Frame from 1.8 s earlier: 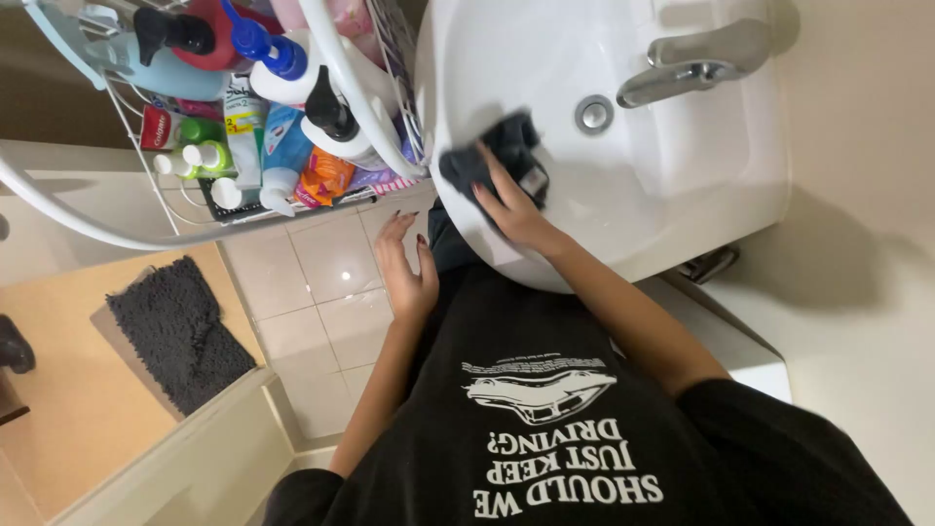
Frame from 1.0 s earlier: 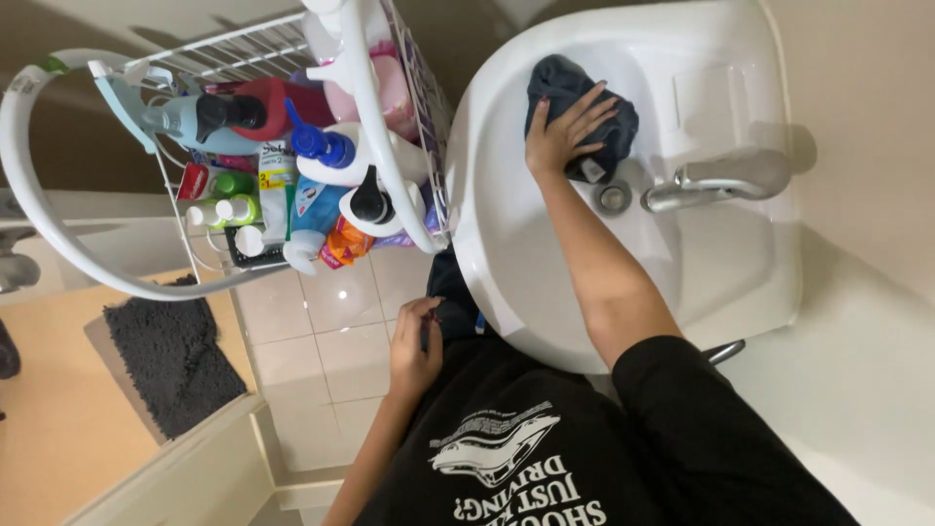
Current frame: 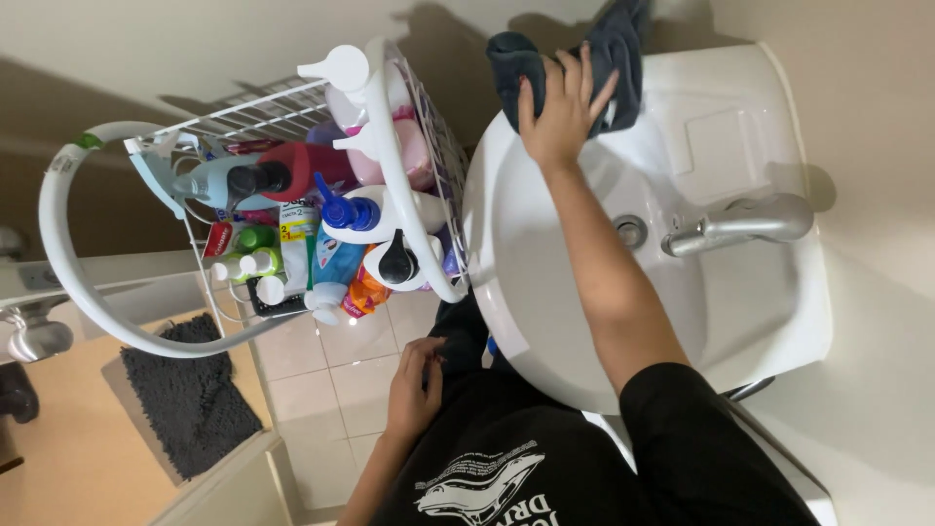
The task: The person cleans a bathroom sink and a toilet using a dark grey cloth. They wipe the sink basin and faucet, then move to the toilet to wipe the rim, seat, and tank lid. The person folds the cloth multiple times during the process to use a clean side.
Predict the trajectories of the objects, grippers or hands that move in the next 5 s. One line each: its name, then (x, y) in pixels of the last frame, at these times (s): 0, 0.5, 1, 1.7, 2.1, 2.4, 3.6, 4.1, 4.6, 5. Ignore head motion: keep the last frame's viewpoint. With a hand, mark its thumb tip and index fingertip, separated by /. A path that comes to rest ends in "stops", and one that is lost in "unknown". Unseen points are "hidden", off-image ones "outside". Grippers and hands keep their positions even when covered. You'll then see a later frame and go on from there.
dark grey cloth: (570, 73) (527, 93) (547, 302) (660, 39) (563, 86) (510, 250) (545, 365) (568, 324) (565, 332) (579, 336)
left hand: (436, 361)/(440, 340) (432, 362)/(442, 346) (454, 342)/(467, 327) (417, 353)/(427, 339) (437, 368)/(447, 355) (453, 375)/(467, 362) (526, 396)/(546, 330) (513, 391)/(525, 314) (516, 318)/(526, 295) (566, 363)/(524, 275)
right hand: (526, 82)/(545, 59) (485, 125)/(494, 90) (532, 319)/(542, 283) (608, 29)/(639, 27) (523, 106)/(539, 80) (495, 279)/(497, 241) (624, 338)/(638, 301) (642, 319)/(648, 300) (620, 338)/(640, 329) (621, 343)/(644, 344)

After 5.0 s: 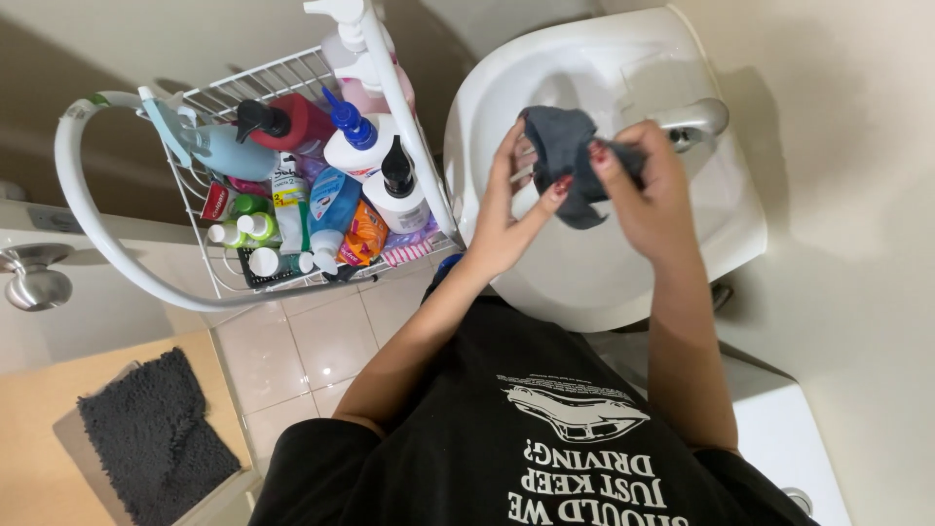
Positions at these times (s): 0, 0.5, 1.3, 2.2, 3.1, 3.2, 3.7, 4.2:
dark grey cloth: (570, 161) (553, 208) (665, 173) (589, 270) (592, 240) (631, 206) (631, 188) (603, 177)
left hand: (562, 191)/(520, 121) (542, 170)/(552, 159) (482, 208)/(493, 176) (449, 266)/(452, 245) (542, 276)/(533, 275) (543, 253)/(527, 245) (598, 223)/(564, 162) (559, 190)/(527, 125)
right hand: (604, 151)/(622, 154) (590, 212)/(604, 172) (809, 123)/(805, 121) (709, 304)/(696, 284) (603, 239)/(600, 229) (645, 215)/(646, 198) (668, 184)/(671, 163) (649, 169)/(663, 151)

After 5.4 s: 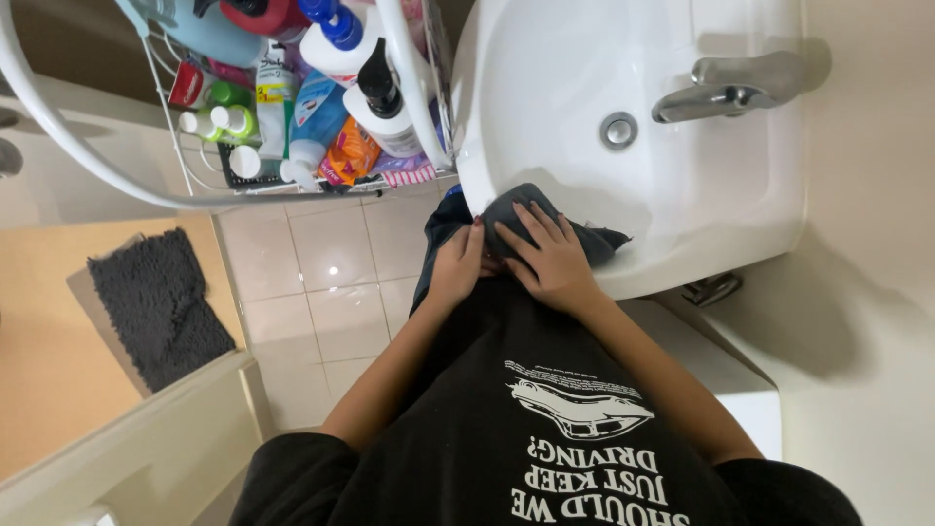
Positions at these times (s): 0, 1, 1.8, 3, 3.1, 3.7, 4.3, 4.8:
dark grey cloth: (538, 228) (492, 124) (495, 60) (586, 247) (569, 226) (549, 166) (542, 162) (597, 80)
left hand: (477, 224)/(490, 230) (413, 255)/(417, 252) (425, 212)/(430, 209) (458, 241)/(460, 230) (467, 225)/(466, 212) (529, 192)/(529, 169) (543, 196)/(540, 166) (526, 174)/(517, 133)
right hand: (510, 261)/(499, 225) (467, 135)/(453, 102) (450, 67)/(440, 30) (547, 225)/(538, 214) (572, 200)/(557, 188) (613, 155)/(611, 127) (576, 170)/(601, 135) (627, 56)/(646, 66)

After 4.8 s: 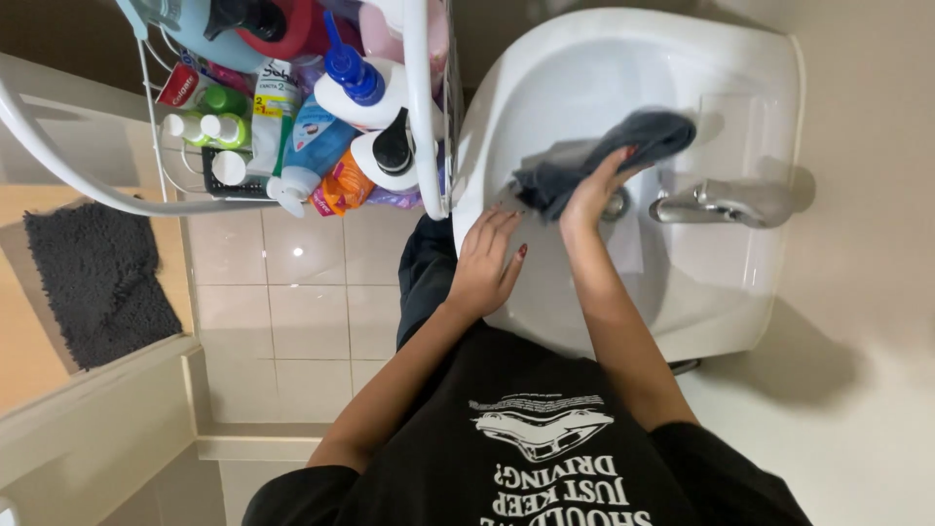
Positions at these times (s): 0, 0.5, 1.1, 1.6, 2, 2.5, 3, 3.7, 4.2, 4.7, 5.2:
dark grey cloth: (599, 161) (581, 81) (612, 38) (512, 150) (547, 272) (587, 311) (585, 214) (560, 312) (517, 312) (477, 431) (390, 489)
left hand: (520, 253)/(518, 214) (507, 240)/(517, 208) (508, 242)/(514, 213) (510, 256)/(511, 239) (524, 301)/(524, 280) (500, 279)/(474, 233) (498, 279)/(470, 231) (493, 301)/(500, 241) (514, 345)/(564, 313) (503, 483)/(544, 477) (378, 499)/(422, 483)
right hand: (631, 150)/(646, 155) (531, 65)/(587, 37) (572, 2)/(565, 0) (483, 130)/(480, 150) (515, 247)/(512, 271) (529, 323)/(528, 299) (539, 179)/(570, 156) (496, 327)/(507, 277) (466, 275)/(496, 254) (469, 438)/(501, 442) (393, 507)/(404, 486)

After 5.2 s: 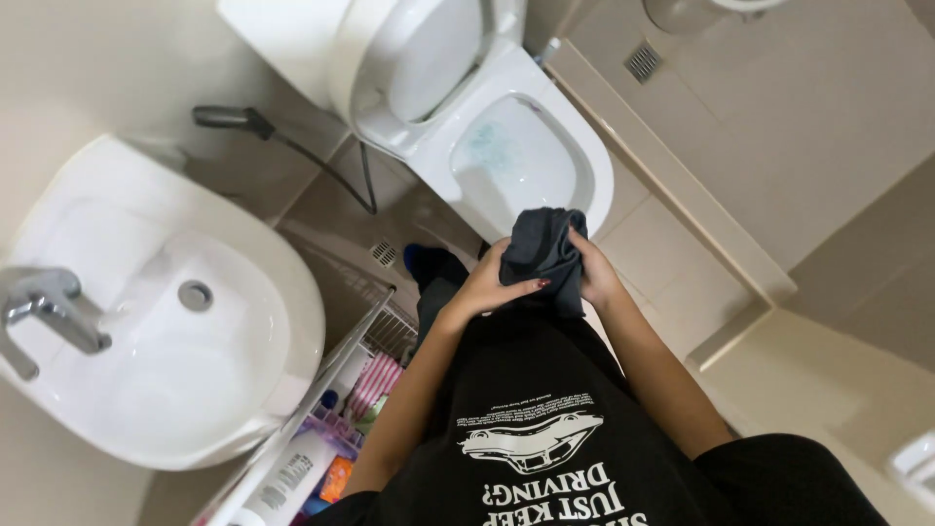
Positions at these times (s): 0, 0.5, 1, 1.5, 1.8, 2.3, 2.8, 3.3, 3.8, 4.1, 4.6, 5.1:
dark grey cloth: (545, 257) (498, 292) (519, 314) (570, 279) (553, 246) (591, 198) (587, 198) (479, 240) (494, 222) (473, 206) (439, 178) (432, 168)
left hand: (537, 286)/(513, 237) (496, 293)/(492, 275) (512, 340)/(519, 311) (541, 292)/(547, 268) (519, 256)/(527, 239) (513, 229)/(523, 219) (512, 233)/(522, 223) (428, 195)/(430, 186) (409, 214)/(412, 203) (410, 208)/(415, 198) (399, 224)/(403, 214) (399, 232)/(403, 223)
right hand: (571, 228)/(552, 226) (541, 274)/(530, 274) (530, 298)/(547, 297) (584, 282)/(594, 282) (556, 240)/(570, 255) (579, 184)/(615, 186) (569, 197)/(603, 193) (466, 234)/(486, 252) (485, 241)/(502, 218) (460, 218)/(477, 191) (419, 181)/(422, 145) (419, 186)/(428, 141)

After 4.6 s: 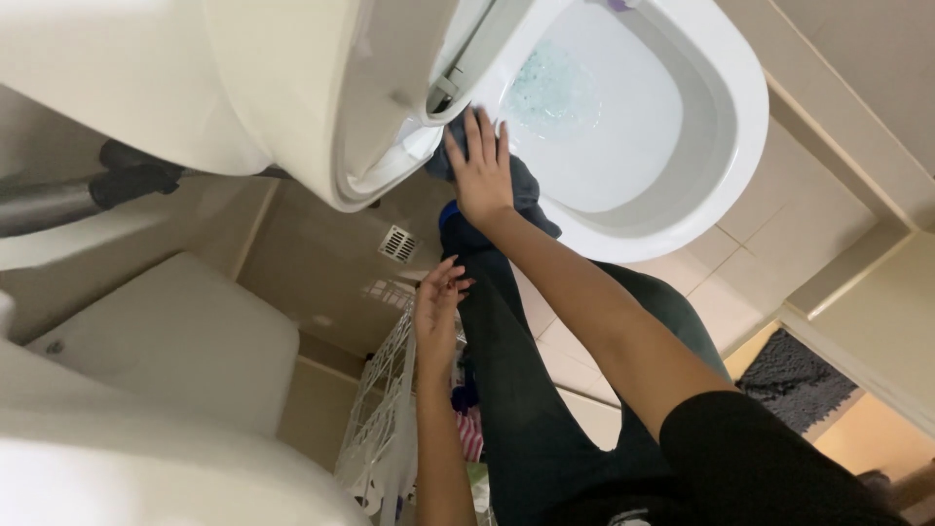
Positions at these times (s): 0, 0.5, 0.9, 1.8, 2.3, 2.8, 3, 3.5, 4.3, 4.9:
dark grey cloth: (489, 172) (479, 163) (529, 69) (593, 278) (541, 216) (532, 206) (625, 245) (769, 232) (695, 310) (754, 324)
left hand: (452, 285)/(451, 261) (451, 294)/(451, 272) (458, 292)/(458, 268) (488, 299)/(489, 266) (471, 290)/(471, 263) (465, 283)/(463, 261) (482, 278)/(481, 255) (561, 289)/(555, 259) (642, 316)/(627, 305) (792, 429)/(790, 360)
right hand: (456, 181)/(452, 121) (460, 195)/(465, 116) (509, 103)/(522, 38) (579, 316)/(562, 282) (497, 235)/(532, 203) (510, 236)/(533, 185) (605, 280)/(609, 231) (756, 230)/(786, 218) (776, 329)/(797, 279) (811, 334)/(755, 290)

